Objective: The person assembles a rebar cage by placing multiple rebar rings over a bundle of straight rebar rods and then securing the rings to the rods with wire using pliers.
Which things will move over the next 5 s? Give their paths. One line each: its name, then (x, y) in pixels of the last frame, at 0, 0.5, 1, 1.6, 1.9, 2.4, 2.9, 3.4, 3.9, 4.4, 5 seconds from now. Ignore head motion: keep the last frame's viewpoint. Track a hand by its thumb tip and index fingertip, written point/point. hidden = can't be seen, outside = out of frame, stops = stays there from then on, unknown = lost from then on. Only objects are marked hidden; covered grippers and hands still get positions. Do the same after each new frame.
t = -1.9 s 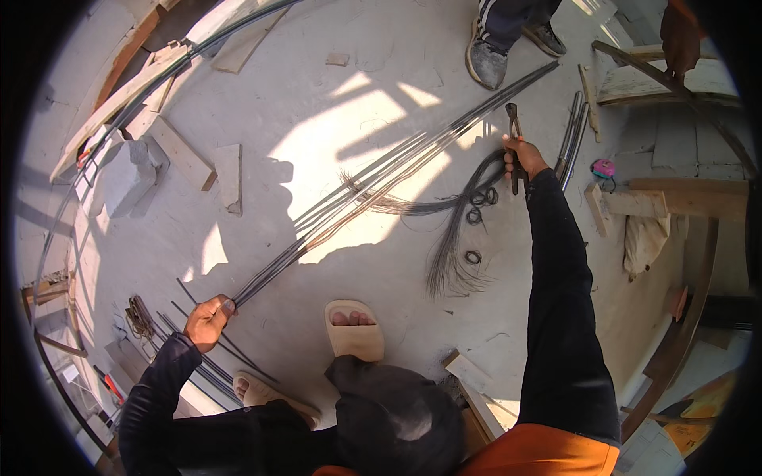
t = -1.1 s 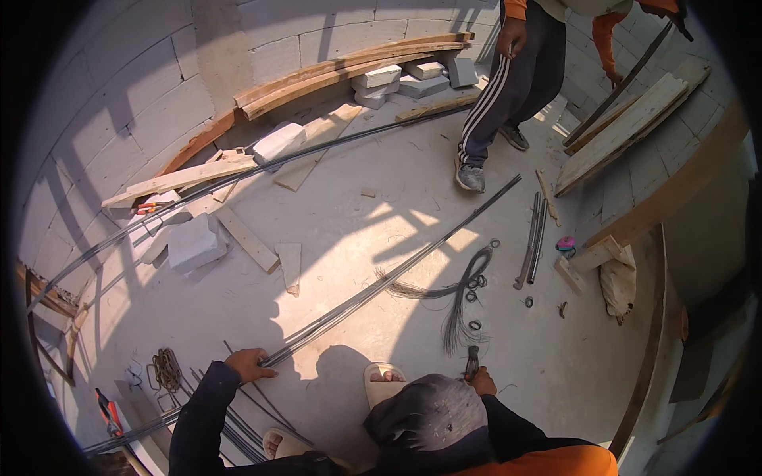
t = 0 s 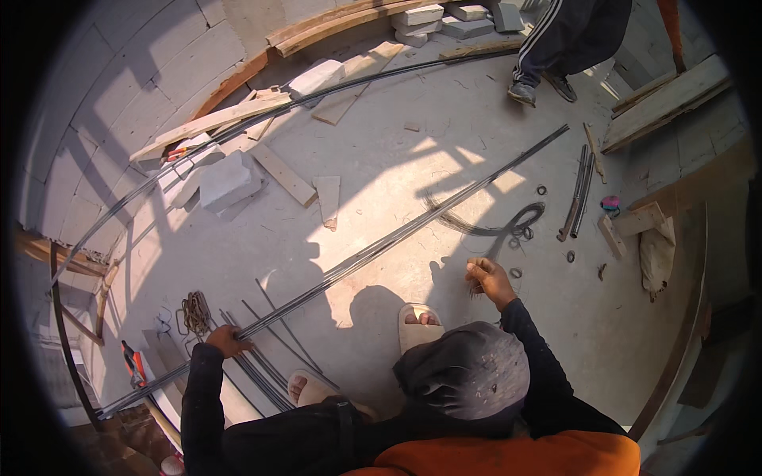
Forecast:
bundle of long straight rebar rods: (319, 288) (320, 289) (341, 288) (355, 276) (351, 262) (353, 264) (363, 258) (368, 256) (363, 257) (354, 265) (371, 264)
left hand: (251, 348)/(244, 344) (219, 365)/(208, 363) (239, 368)/(225, 363) (251, 358)/(237, 358) (249, 344)/(236, 345) (259, 340)/(246, 342) (259, 338)/(246, 337) (261, 338)/(249, 336) (260, 340)/(248, 337) (248, 334)/(240, 317) (253, 236)/(244, 230)
right hand: (469, 264)/(466, 265) (368, 243)/(360, 250) (411, 231)/(407, 235) (442, 205)/(437, 207) (441, 183)/(437, 184) (459, 208)/(453, 216) (553, 246)/(560, 229) (554, 250)/(558, 233) (547, 251)/(551, 234) (523, 247)/(537, 239) (407, 155)/(403, 126)

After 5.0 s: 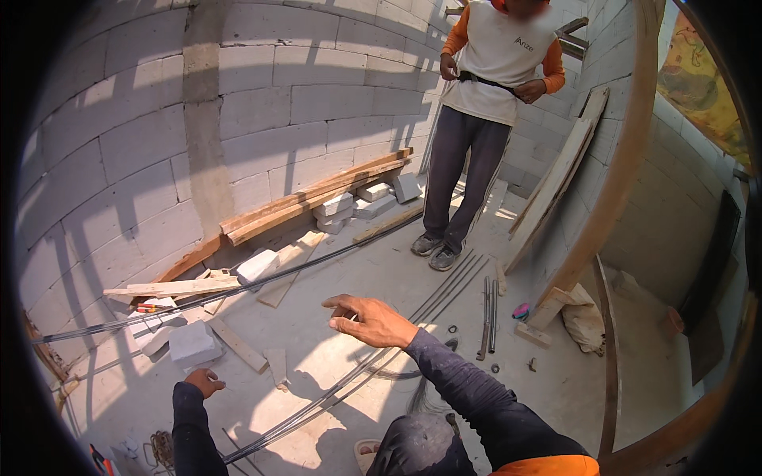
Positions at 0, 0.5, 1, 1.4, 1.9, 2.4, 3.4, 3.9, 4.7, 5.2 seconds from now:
small wire coil: (443, 360) (443, 360) (443, 360) (443, 360) (443, 360) (443, 360) (443, 360) (443, 360) (442, 365) (462, 394)
left hand: (223, 385)/(214, 380) (200, 393)/(194, 392) (205, 393)/(198, 390) (199, 391)/(193, 388) (205, 393)/(198, 391) (203, 398)/(197, 397) (176, 418)/(173, 418) (185, 423)/(178, 415) (199, 436)/(196, 427) (195, 434)/(194, 425)
right hand: (332, 322)/(329, 305) (304, 458)/(280, 440) (300, 450)/(268, 429) unknown

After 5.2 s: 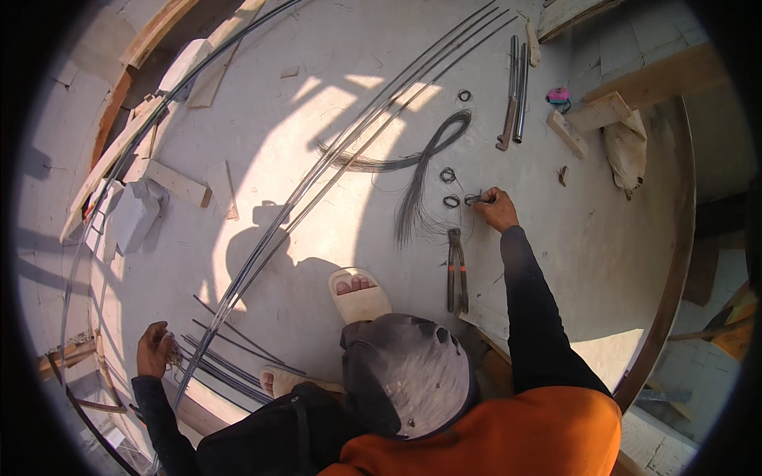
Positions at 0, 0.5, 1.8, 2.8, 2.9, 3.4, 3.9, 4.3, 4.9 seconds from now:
bundle of long straight rebar rods: (264, 248) (264, 248) (253, 263) (226, 306) (224, 308) (242, 292) (264, 267) (256, 268) (231, 284)
looped hank of tie wire: (425, 157) (425, 157) (431, 157) (403, 186) stops
small wire coil: (451, 201) (448, 199) (499, 258) hidden hidden hidden hidden hidden hidden
small wire coil: (448, 175) (447, 176) (491, 246) hidden hidden hidden hidden hidden hidden
small wire coil: (473, 200) hidden (490, 232) hidden hidden hidden hidden hidden hidden
left hand: (167, 340)/(163, 326) (169, 341)/(164, 326) (193, 353)/(185, 343) (216, 370)/(188, 353) (218, 366)/(188, 350) (210, 357)/(204, 356) (232, 370)/(207, 360) (134, 358)/(105, 349) (188, 363)/(184, 368)
right hand: (475, 206)/(484, 202) (449, 203)/(446, 167) (464, 109)/(466, 98) (292, 149)/(297, 133) (246, 195)/(241, 171) (289, 266)/(253, 249) (286, 250)/(281, 231) (283, 244)/(288, 225) (270, 224)/(278, 210)

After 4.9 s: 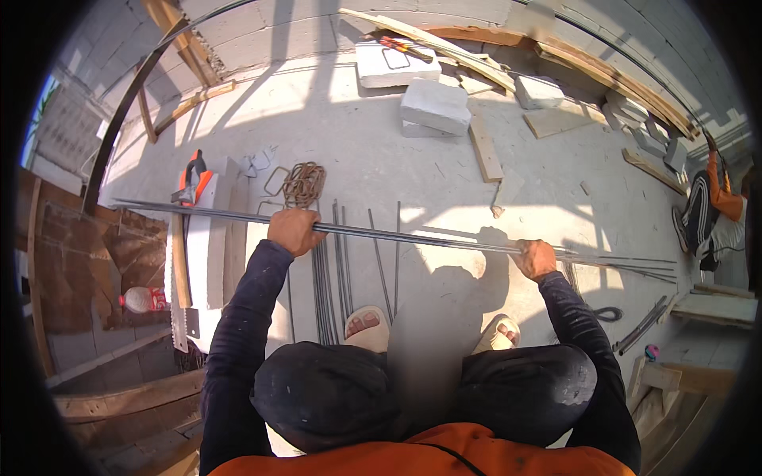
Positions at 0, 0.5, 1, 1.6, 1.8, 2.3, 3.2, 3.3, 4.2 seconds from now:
bundle of long straight rebar rods: (417, 239) (476, 244) (484, 238) (466, 262) (460, 255) (470, 262) (459, 263) (461, 263) (469, 270)
left hand: (324, 233)/(311, 229) (333, 241)/(317, 234) (267, 230)/(247, 220) (393, 270)/(371, 259) (413, 272)/(398, 259) (288, 252)/(269, 251) (254, 260)/(268, 255) (255, 260)/(267, 257) (246, 257)/(265, 251)
right hand: (508, 252)/(517, 251) (534, 252)/(534, 246) (574, 242)/(578, 245) (542, 274)/(551, 268) (503, 263)/(522, 261) (509, 263)/(527, 262) (508, 261)/(520, 263) (509, 261)/(522, 262) (500, 282)/(509, 269)

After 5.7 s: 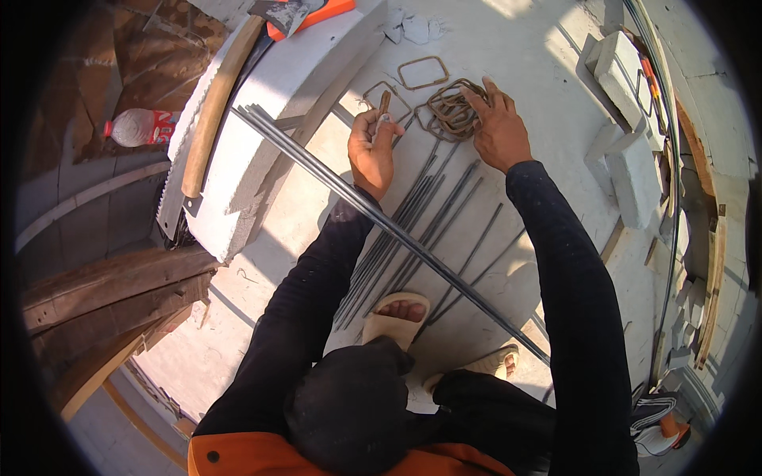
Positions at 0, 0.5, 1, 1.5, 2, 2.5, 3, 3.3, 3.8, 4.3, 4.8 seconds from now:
bundle of long straight rebar rods: (530, 345) (543, 358) (550, 366) (519, 335) (516, 333) (521, 338) (494, 314) (511, 329) (513, 348) (517, 334) (508, 309)
large bunch of rusty rebar rings: (456, 109) (462, 122) (523, 179) (460, 227) (464, 235) (431, 229) (274, 205) (216, 189) (220, 158) (389, 252) (405, 222)
left hand: (389, 118)/(388, 115) (391, 159)/(378, 157) (437, 190)/(434, 178) (448, 206)/(455, 209) (461, 209)/(471, 218) (440, 229)/(436, 225) (265, 186)/(272, 203) (194, 167)/(203, 183) (218, 149)/(220, 150) (369, 252)/(345, 232) (435, 102)/(424, 88)
right hand: (476, 122)/(470, 96) (480, 139)/(478, 118) (525, 176)/(508, 176) (470, 227)/(463, 221) (462, 232)/(459, 227) (476, 247)/(476, 235) (474, 318)/(492, 325) (505, 346)/(518, 353) (500, 360)/(504, 354) (499, 337)/(504, 336) (486, 312)/(491, 315)

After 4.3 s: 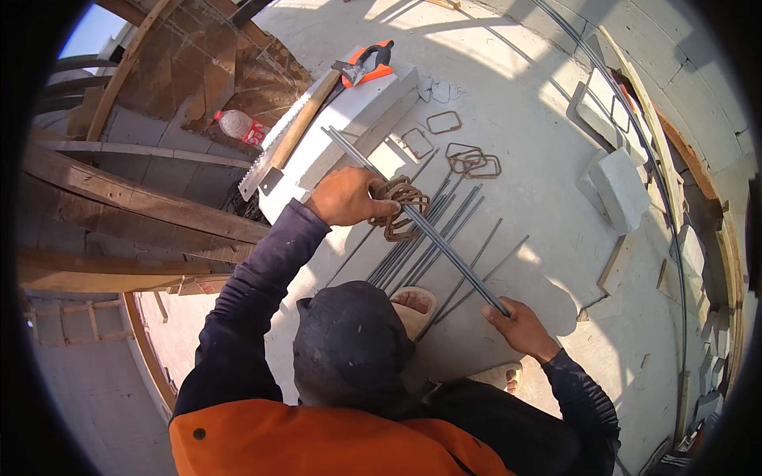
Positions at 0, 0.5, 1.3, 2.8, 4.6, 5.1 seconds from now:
bundle of long straight rebar rods: (506, 313) (501, 296) (493, 299) (508, 293) (506, 320) (530, 318)
large bunch of rusty rebar rings: (400, 208) (412, 190) stops
small bunch of rusty rebar rings: (466, 158) (466, 158) (443, 118) (374, 150) (427, 184) (427, 184)
single rectangular rebar ring: (443, 121) (443, 121) (443, 121) (443, 121) (441, 134) (350, 124)
left hand: (387, 207)/(375, 197) (446, 135)/(441, 128) (431, 120)/(431, 116) (360, 158)/(360, 162) (443, 129)/(438, 124) (345, 116)/(344, 105)
right hand: (486, 308)/(496, 320) (478, 292)/(487, 305) (473, 295)/(483, 308) (489, 289)/(502, 305) (487, 316)/(496, 329) (509, 317)/(520, 329)

